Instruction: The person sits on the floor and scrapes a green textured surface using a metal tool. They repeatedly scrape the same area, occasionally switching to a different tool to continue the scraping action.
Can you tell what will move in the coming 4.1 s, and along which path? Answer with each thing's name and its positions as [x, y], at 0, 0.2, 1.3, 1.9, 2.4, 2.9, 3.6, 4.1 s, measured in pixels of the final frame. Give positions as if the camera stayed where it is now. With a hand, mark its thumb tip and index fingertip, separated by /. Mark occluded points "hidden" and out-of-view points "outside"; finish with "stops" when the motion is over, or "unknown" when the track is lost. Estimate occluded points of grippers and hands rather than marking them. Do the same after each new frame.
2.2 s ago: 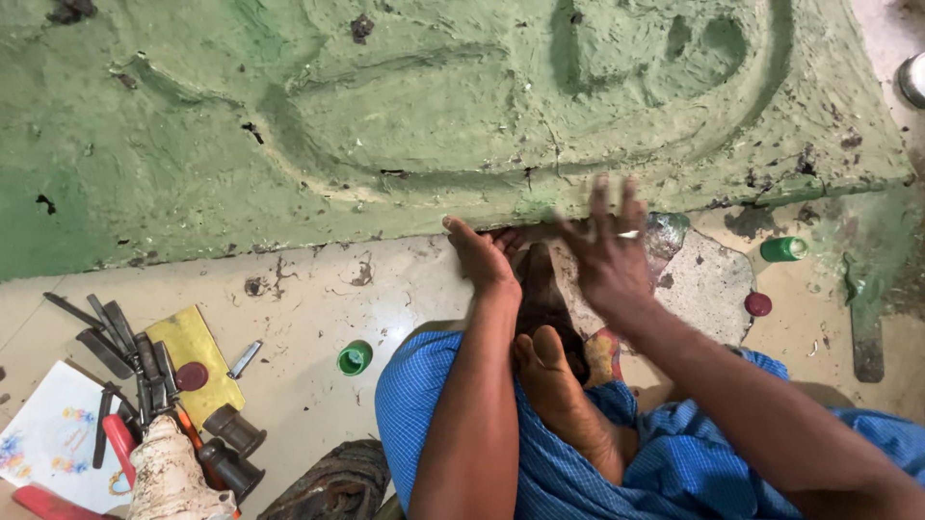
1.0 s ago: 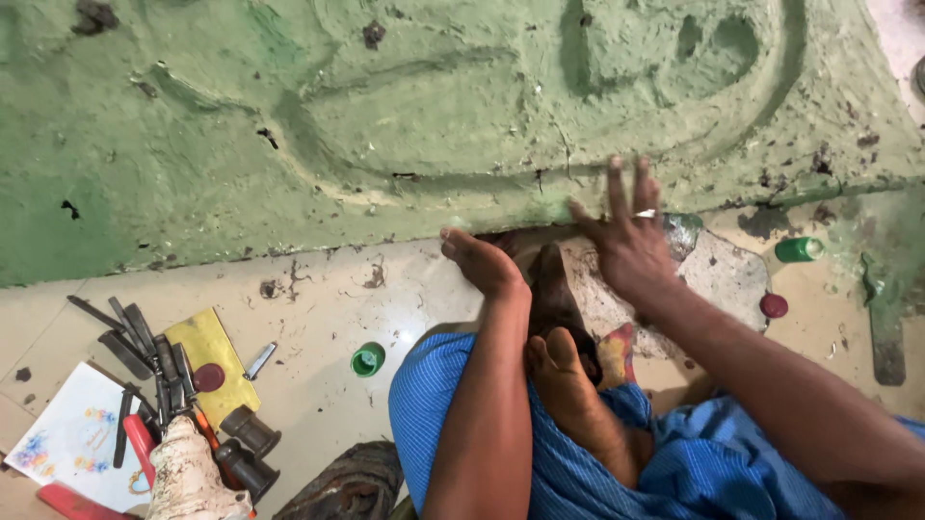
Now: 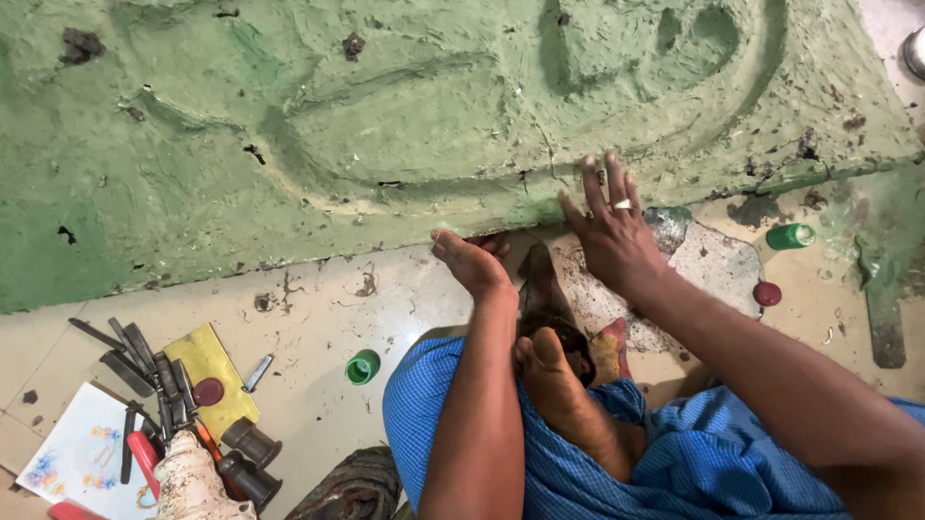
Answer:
large green textured panel: [428, 121] [430, 125] [470, 104] [432, 126] [421, 120] [412, 124] stops
right hand: [605, 229]/[557, 196] [638, 239]/[578, 217] [837, 298]/[881, 270] [869, 274]/[881, 222] [593, 196]/[540, 180] [573, 177]/[511, 191] [589, 167]/[527, 179] [578, 158]/[512, 190]

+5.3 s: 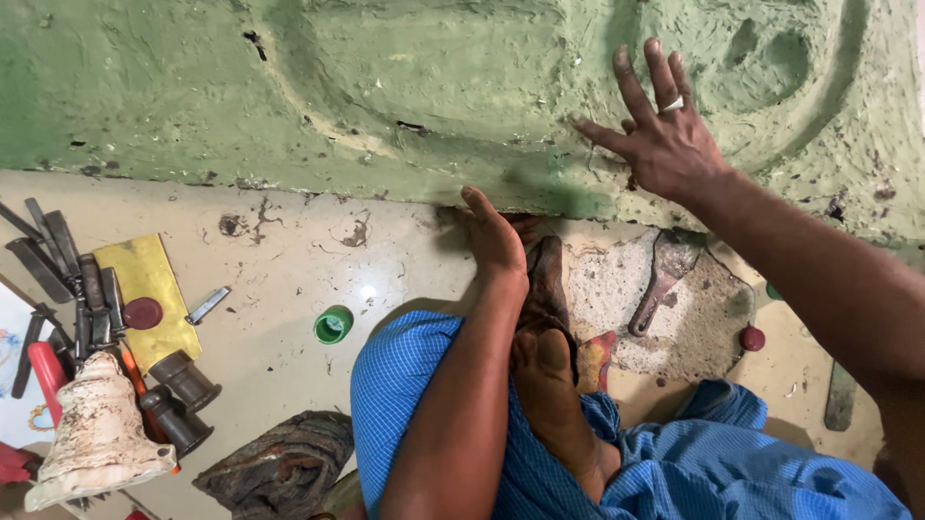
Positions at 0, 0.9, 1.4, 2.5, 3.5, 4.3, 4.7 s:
left hand: [462, 189]/[447, 204] [463, 190]/[462, 196] [463, 190]/[461, 199] [464, 193]/[469, 200] [466, 197]/[464, 206] [462, 191]/[465, 194] [462, 190]/[465, 197]
right hand: [619, 143]/[571, 123] [644, 165]/[618, 158] [629, 152]/[593, 127] [635, 140]/[627, 145] [657, 204]/[620, 145] [617, 203]/[558, 176] [618, 179]/[562, 156]

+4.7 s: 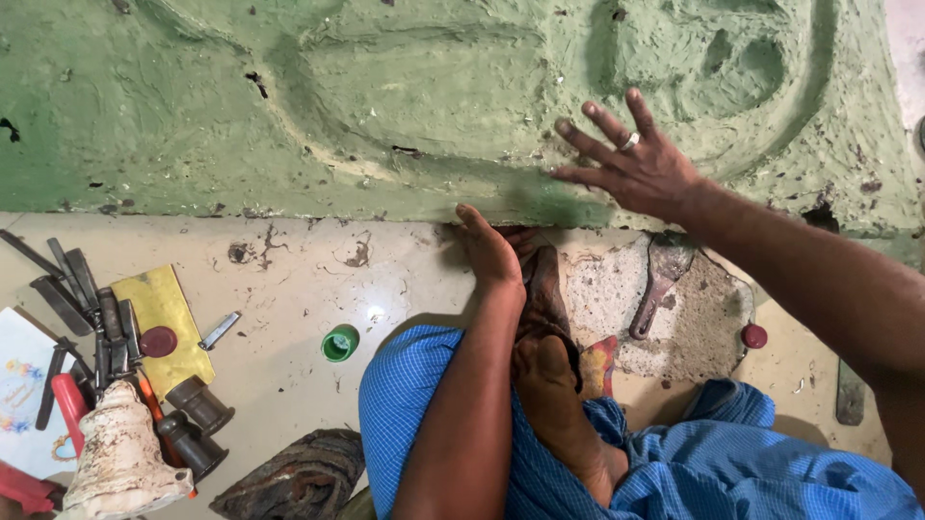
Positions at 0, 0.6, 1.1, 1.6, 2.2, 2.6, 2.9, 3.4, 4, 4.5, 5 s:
large green textured panel: [452, 90] [457, 88] [443, 87] [480, 84] [441, 81] [450, 91] [439, 93] stops
left hand: [457, 206]/[462, 212] [463, 209]/[460, 218] [449, 206]/[471, 204] [458, 199]/[470, 193] [442, 204]/[457, 204] stops
right hand: [607, 186]/[551, 168] [653, 162]/[578, 145] [869, 307]/[908, 268] [832, 345]/[856, 312] [875, 330]/[879, 284] [623, 224]/[588, 187] [596, 182]/[551, 166] [608, 177]/[558, 158] [552, 214]/[546, 179] [550, 207]/[540, 181] [565, 192]/[552, 175]

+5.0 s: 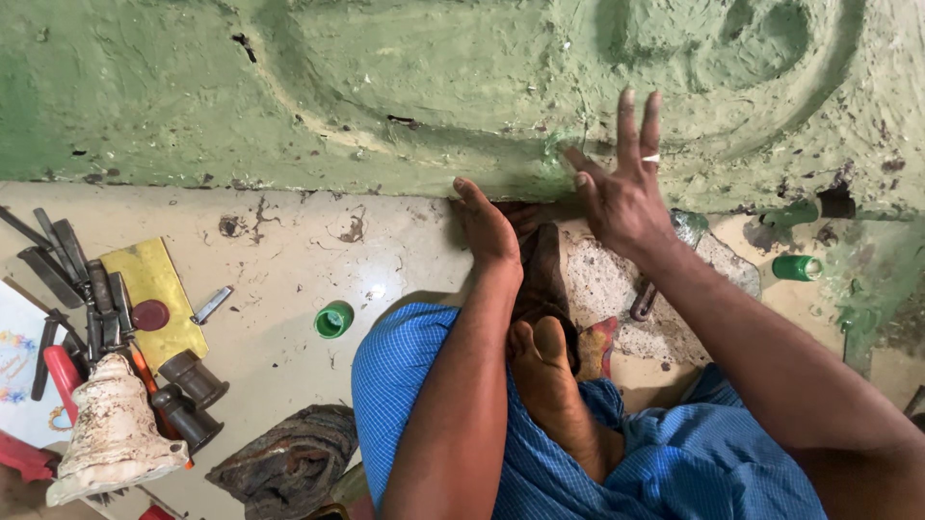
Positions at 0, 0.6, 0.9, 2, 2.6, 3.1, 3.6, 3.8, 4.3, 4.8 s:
left hand: [455, 181]/[462, 185] [456, 182]/[462, 186] [456, 185]/[466, 192] [453, 183]/[468, 186] [454, 182]/[459, 192] [456, 183]/[461, 192] [457, 183]/[471, 190] [458, 182]/[467, 189] [456, 181]/[466, 188] [458, 181]/[492, 182]
right hand: [578, 171]/[565, 153] [627, 156]/[581, 136] [622, 175]/[565, 161] [600, 139]/[530, 138] [613, 111]/[548, 122] [651, 139]/[590, 138] [627, 175]/[566, 154] [636, 156]/[573, 146] [645, 144]/[581, 134] [649, 112]/[610, 78]

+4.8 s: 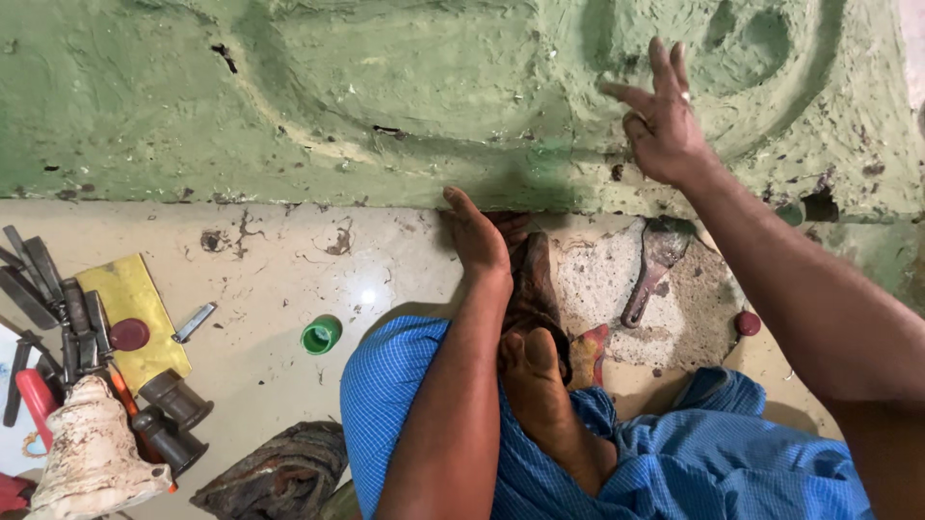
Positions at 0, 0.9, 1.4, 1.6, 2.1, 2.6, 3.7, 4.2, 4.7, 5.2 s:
large green textured panel: [435, 72] [440, 68] [438, 69] [439, 78] [434, 72] [440, 72] [450, 57] [473, 57] [452, 59] [444, 59]
left hand: [449, 187]/[483, 187] [450, 190]/[455, 199] [451, 190]/[454, 201] [450, 191]/[459, 198] [450, 191]/[446, 201] [450, 192]/[460, 196] [435, 188]/[454, 183] [440, 185]/[461, 177] [439, 183]/[452, 197] [444, 186]/[459, 189]
right hand: [638, 119]/[599, 84] [598, 115]/[574, 107] [614, 139]/[600, 145] [606, 125]/[609, 142] [600, 189]/[594, 129] [632, 144]/[604, 93] [832, 293]/[868, 246] [825, 325]/[852, 316] [861, 297]/[879, 259] [604, 156]/[586, 113]

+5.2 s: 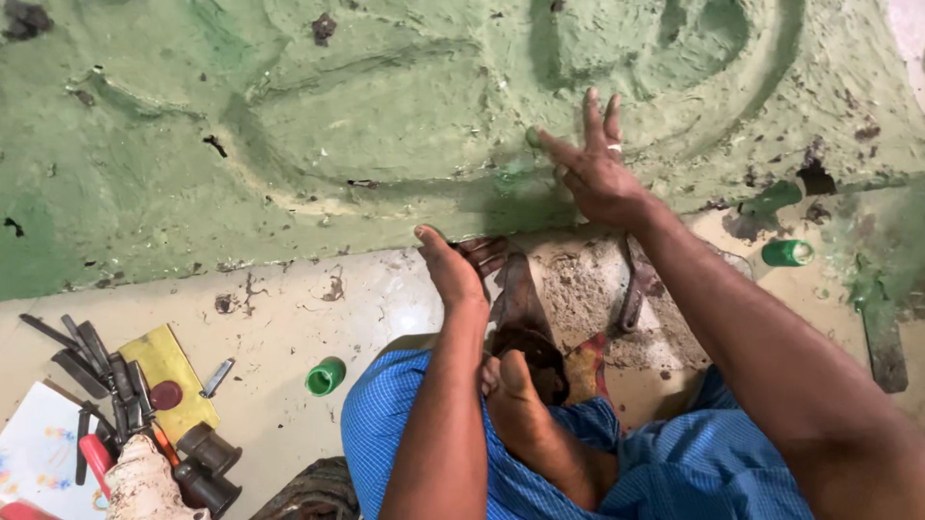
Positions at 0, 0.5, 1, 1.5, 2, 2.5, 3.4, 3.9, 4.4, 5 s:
left hand: [418, 228]/[442, 225] [423, 229]/[434, 235] [419, 226]/[433, 234] [416, 229]/[430, 232] [415, 226]/[427, 239] [418, 226]/[428, 238] [420, 229]/[427, 242] [423, 231]/[434, 239] [420, 232]/[431, 237] [417, 229]/[422, 244]
right hand: [567, 172]/[541, 137] [599, 180]/[538, 149] [586, 172]/[544, 145] [534, 188]/[514, 154] [565, 155]/[528, 131] [575, 127]/[511, 115] [600, 160]/[537, 140] [593, 202]/[531, 162] [575, 196]/[519, 159] [607, 175]/[543, 143]

